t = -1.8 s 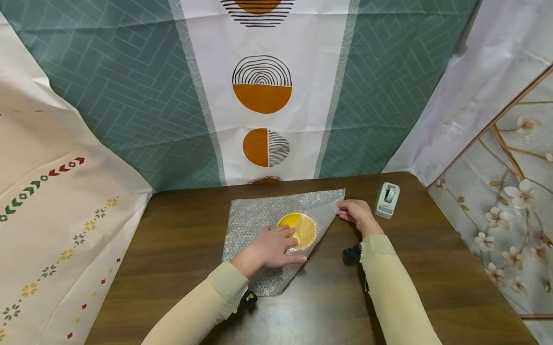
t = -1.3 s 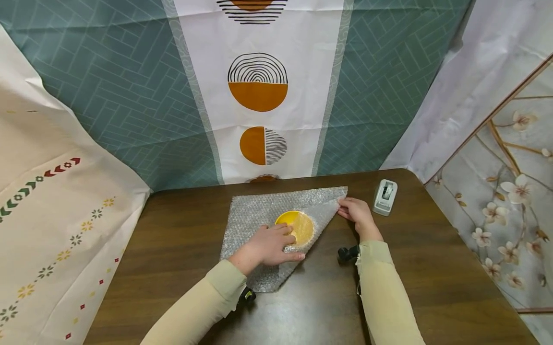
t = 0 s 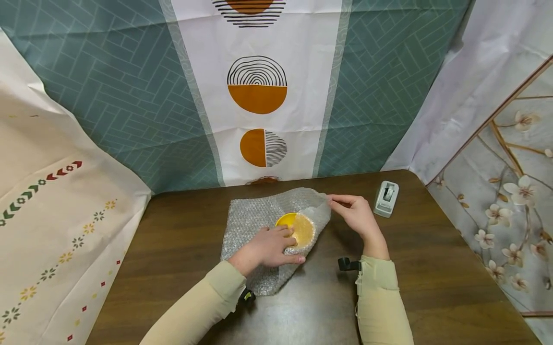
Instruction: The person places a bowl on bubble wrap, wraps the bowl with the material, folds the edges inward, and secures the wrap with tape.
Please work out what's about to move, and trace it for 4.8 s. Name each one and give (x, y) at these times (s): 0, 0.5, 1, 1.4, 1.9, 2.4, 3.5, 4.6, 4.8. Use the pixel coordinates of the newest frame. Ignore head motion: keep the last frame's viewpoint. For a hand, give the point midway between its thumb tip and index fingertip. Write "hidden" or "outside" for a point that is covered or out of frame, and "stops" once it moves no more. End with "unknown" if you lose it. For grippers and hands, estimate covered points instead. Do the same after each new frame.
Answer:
left hand: (298, 252) (297, 252) (295, 252) (290, 252) (288, 254) (286, 254) (287, 252) stops
right hand: (326, 200) (318, 206) (315, 210) (311, 214) (302, 225) (299, 230) (291, 237) (291, 239) (291, 244)

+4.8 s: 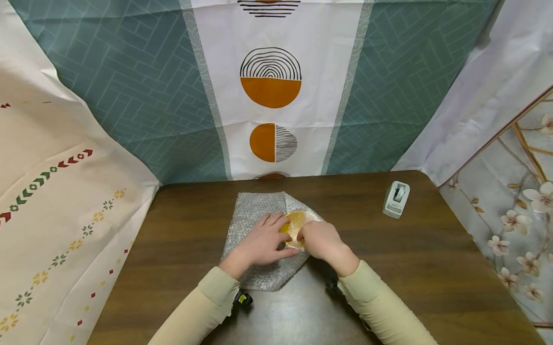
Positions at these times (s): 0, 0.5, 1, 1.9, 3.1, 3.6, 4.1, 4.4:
left hand: (290, 248) (293, 247) (292, 247) (229, 202) (256, 189) (266, 186) (275, 197) (281, 203)

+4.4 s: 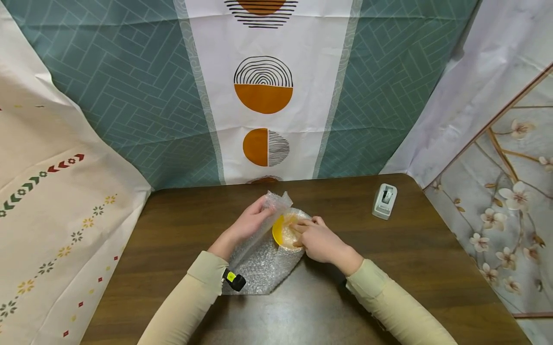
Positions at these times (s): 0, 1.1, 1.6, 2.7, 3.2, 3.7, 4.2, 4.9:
left hand: (274, 205) (281, 232) (286, 240) (290, 248) stops
right hand: (295, 246) (304, 235) (307, 232) (305, 235) (302, 244) (301, 248) (303, 249) (297, 249)

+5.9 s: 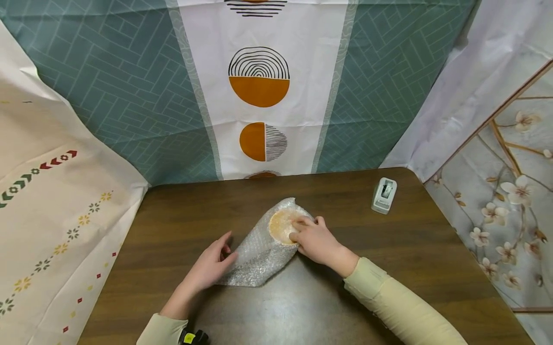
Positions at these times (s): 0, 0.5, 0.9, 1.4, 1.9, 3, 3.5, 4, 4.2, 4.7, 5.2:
bubble wrap sheet: (265, 247) (265, 247) (265, 247) (264, 246) (263, 248) (264, 245) (276, 235) (281, 229) stops
left hand: (231, 244) (225, 258) (218, 261) (215, 264) (215, 265) (206, 261) (231, 237) (258, 219) (261, 215) (270, 221) (277, 225)

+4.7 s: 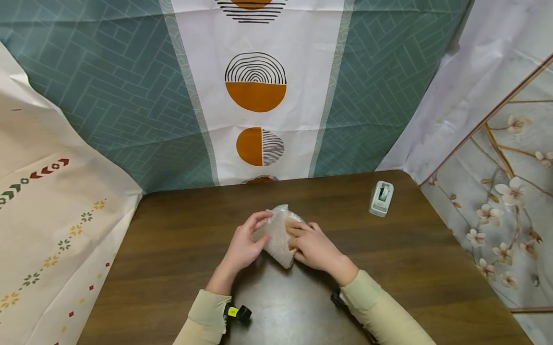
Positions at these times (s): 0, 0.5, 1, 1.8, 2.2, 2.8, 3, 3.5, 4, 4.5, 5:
left hand: (269, 226) (275, 230) (277, 229) (286, 246) (288, 249) (290, 249) (290, 248) (292, 246) (287, 241) stops
right hand: (292, 252) (294, 250) (302, 238) (303, 237) (304, 237) (304, 237) (305, 237) (307, 236) (306, 235) (307, 235) (333, 213)

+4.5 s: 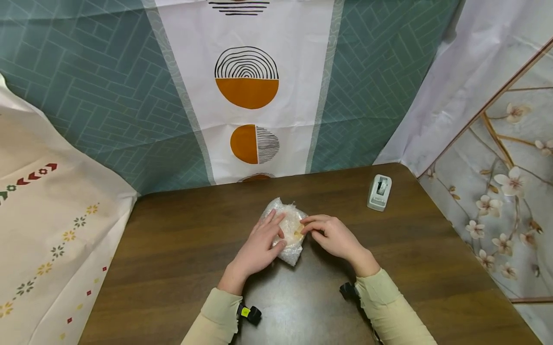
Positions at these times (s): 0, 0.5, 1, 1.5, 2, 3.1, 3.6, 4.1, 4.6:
right hand: (304, 233) (330, 209) (383, 200) (377, 197) (376, 199) (381, 201) stops

